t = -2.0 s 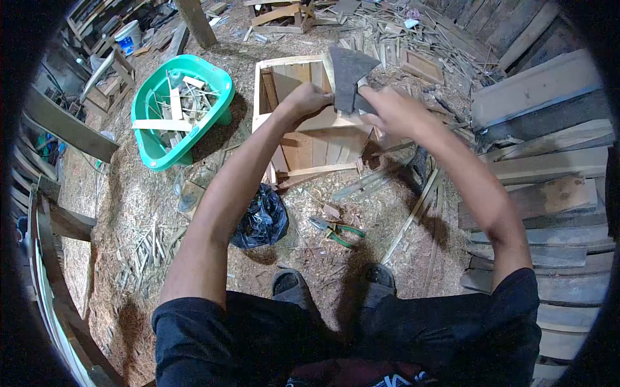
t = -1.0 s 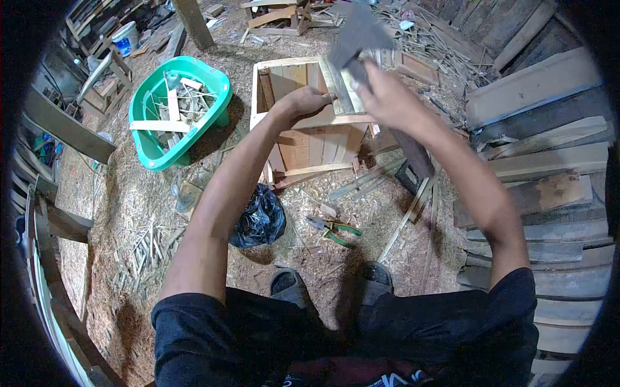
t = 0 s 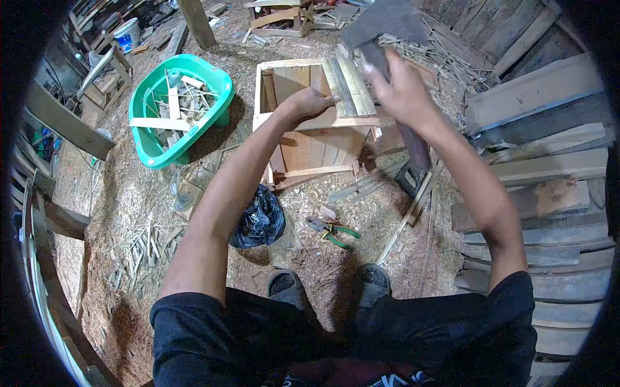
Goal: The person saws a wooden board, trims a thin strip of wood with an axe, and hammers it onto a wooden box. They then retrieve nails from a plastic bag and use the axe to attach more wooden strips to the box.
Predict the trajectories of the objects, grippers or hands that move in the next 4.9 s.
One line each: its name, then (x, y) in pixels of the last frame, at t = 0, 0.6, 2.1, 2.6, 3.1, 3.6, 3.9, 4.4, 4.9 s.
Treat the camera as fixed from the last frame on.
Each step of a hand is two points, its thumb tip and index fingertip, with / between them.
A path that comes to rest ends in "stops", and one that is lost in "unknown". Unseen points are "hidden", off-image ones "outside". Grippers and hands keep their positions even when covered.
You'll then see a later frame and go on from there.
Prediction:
axe with dark handle: (389, 73) (391, 72) (373, 126) (401, 126) (395, 134) (409, 105) (405, 122) (396, 109) (384, 112)
wooden box with slats: (315, 118) (315, 118) (313, 119) (314, 119) (311, 119) (306, 122) (306, 125) (312, 123) (334, 128)
left hand: (339, 101)/(321, 113) (335, 100)/(321, 111) (333, 99)/(319, 112) (325, 122)/(310, 107) (313, 130)/(303, 105) (361, 117)/(346, 115) (272, 104)/(257, 96) (273, 122)/(255, 133) (361, 178)/(355, 182)
right hand: (370, 71)/(374, 59) (371, 63)/(376, 51) (359, 122)/(367, 114) (375, 126)/(389, 116) (371, 130)/(380, 131) (389, 93)/(397, 104) (384, 115)/(388, 123) (374, 91)/(375, 99) (362, 118)/(367, 116)

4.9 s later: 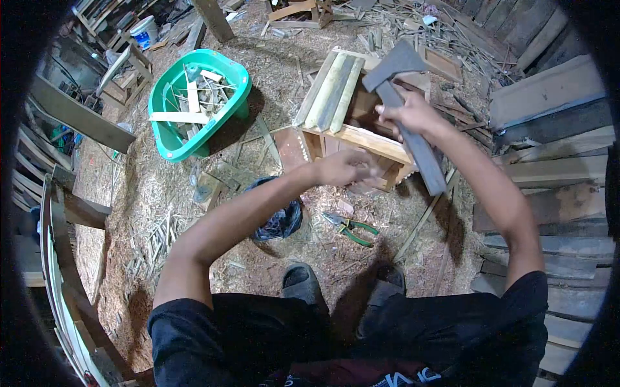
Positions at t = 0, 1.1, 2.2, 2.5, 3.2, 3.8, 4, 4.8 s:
axe with dark handle: (400, 104) (404, 112) (401, 166) (357, 192) (346, 202) stops
wooden box with slats: (354, 121) (371, 108) (381, 106) stops
black plastic bag: (275, 211) (275, 211) (275, 211) (275, 211) (251, 209) (256, 211) stops
left hand: (376, 174)/(371, 178) (336, 125)/(348, 106) (322, 146)/(336, 126) (282, 219)/(283, 215) (272, 234)/(269, 218) (258, 238)/(257, 235) (258, 245)/(259, 231) (264, 231)/(267, 214)
right hand: (377, 110)/(383, 108) (380, 108)/(384, 104) (382, 166)/(379, 154) (360, 196)/(354, 179) (272, 215)/(265, 210) (277, 216)/(270, 207) (268, 216)/(262, 214) (284, 208)/(275, 206)

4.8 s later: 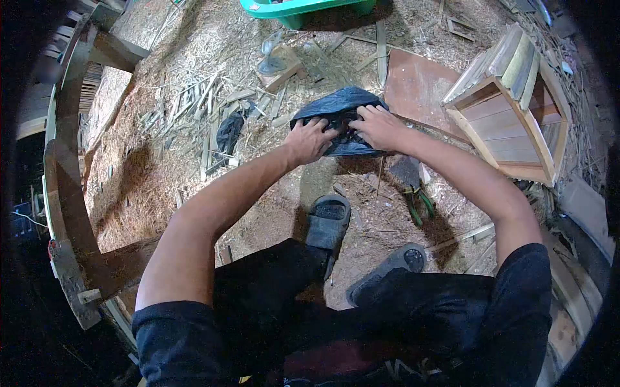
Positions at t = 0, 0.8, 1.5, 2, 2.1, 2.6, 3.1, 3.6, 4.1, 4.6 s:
axe with dark handle: (413, 161) (413, 161) (413, 161) (413, 161) (413, 161) (413, 161) (413, 161) (413, 161) (431, 155) (490, 185)
small metal nails: hidden hidden hidden (357, 120) (355, 119) (353, 121) (359, 119) (415, 130) (415, 143) (537, 87)
left hand: (328, 144)/(341, 129) (326, 148)/(335, 137) (326, 148)/(340, 133) (332, 141)/(336, 130) (336, 132)/(338, 123) (344, 123)/(342, 123) (357, 119)/(355, 122) (407, 140)/(409, 130) (418, 146)/(416, 141) (538, 86)/(533, 85)
right hand: (366, 134)/(356, 126) (353, 134)/(359, 128) (356, 131)/(357, 129) (362, 122)/(363, 120) (362, 122)/(362, 120) (362, 120)/(358, 122) (365, 120)/(363, 122) (421, 133)/(420, 132) (439, 158)/(440, 144) (513, 189)/(494, 183)

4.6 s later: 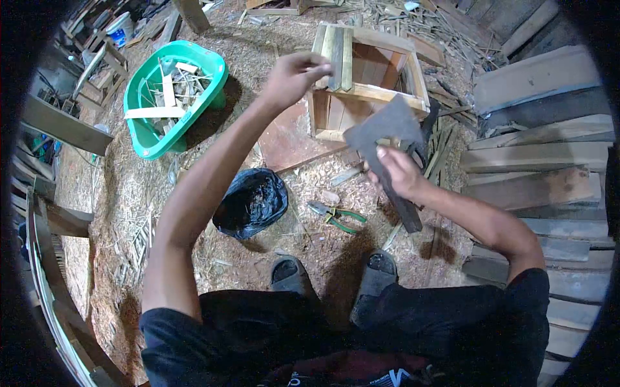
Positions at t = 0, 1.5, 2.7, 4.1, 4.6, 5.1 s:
axe with dark handle: (387, 160) (369, 110) (373, 88) (374, 87) (373, 88) (394, 86)
small metal nails: (330, 68) (345, 77) stops
left hand: (328, 68)/(329, 69) (343, 76)/(342, 75) (343, 79)/(341, 77) (343, 80)/(339, 76) stops
right hand: (377, 153)/(364, 161) (352, 98)/(363, 88) (350, 73)/(352, 76) (350, 75)/(352, 76) (349, 77)/(353, 78) (374, 77)/(379, 64)

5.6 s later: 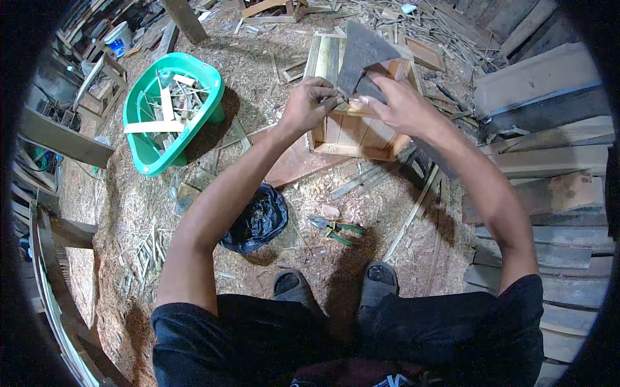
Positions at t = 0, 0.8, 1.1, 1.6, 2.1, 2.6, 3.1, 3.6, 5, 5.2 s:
axe with dark handle: (387, 102) (379, 107) (392, 95) (396, 104) (387, 102) (382, 104) (383, 96) (385, 86) (389, 84) (397, 95)
right hand: (364, 98)/(370, 80) (363, 106)/(370, 93) (367, 93)/(376, 76) (372, 101)/(381, 86) (363, 99)/(370, 86) (360, 99)/(366, 85) (364, 89)/(369, 79) (360, 85)/(366, 75) (366, 80)/(371, 64) (389, 99)/(394, 81)

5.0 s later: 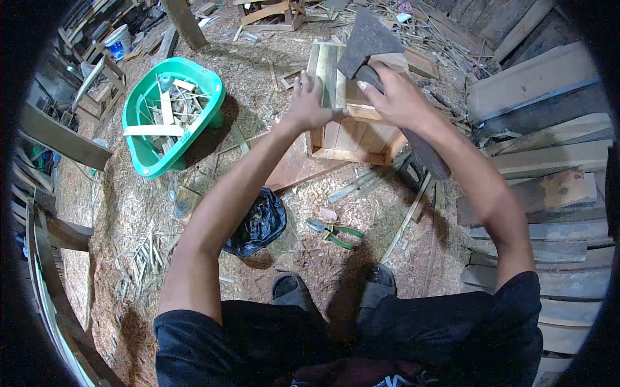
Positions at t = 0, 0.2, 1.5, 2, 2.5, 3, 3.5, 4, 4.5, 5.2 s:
axe with dark handle: (386, 89) (393, 100) (381, 94) (383, 90) (381, 91) (390, 113) (384, 112) (378, 108) (380, 107) (386, 98)
left hand: (344, 111)/(313, 74) (343, 113)/(326, 83) (340, 121)/(339, 102) (340, 121)/(338, 99) (340, 121)/(336, 95) (346, 113)/(317, 78) (338, 110)/(315, 83) (342, 111)/(316, 84) (342, 116)/(317, 82) (332, 126)/(323, 88)
right hand: (364, 85)/(368, 71) (385, 104)/(390, 87) (370, 90)/(369, 79) (368, 88)/(368, 75) (365, 88)/(368, 72) (376, 103)/(378, 91) (368, 105)/(369, 94) (367, 108)/(367, 95) (365, 104)/(365, 87) (368, 97)/(370, 84)

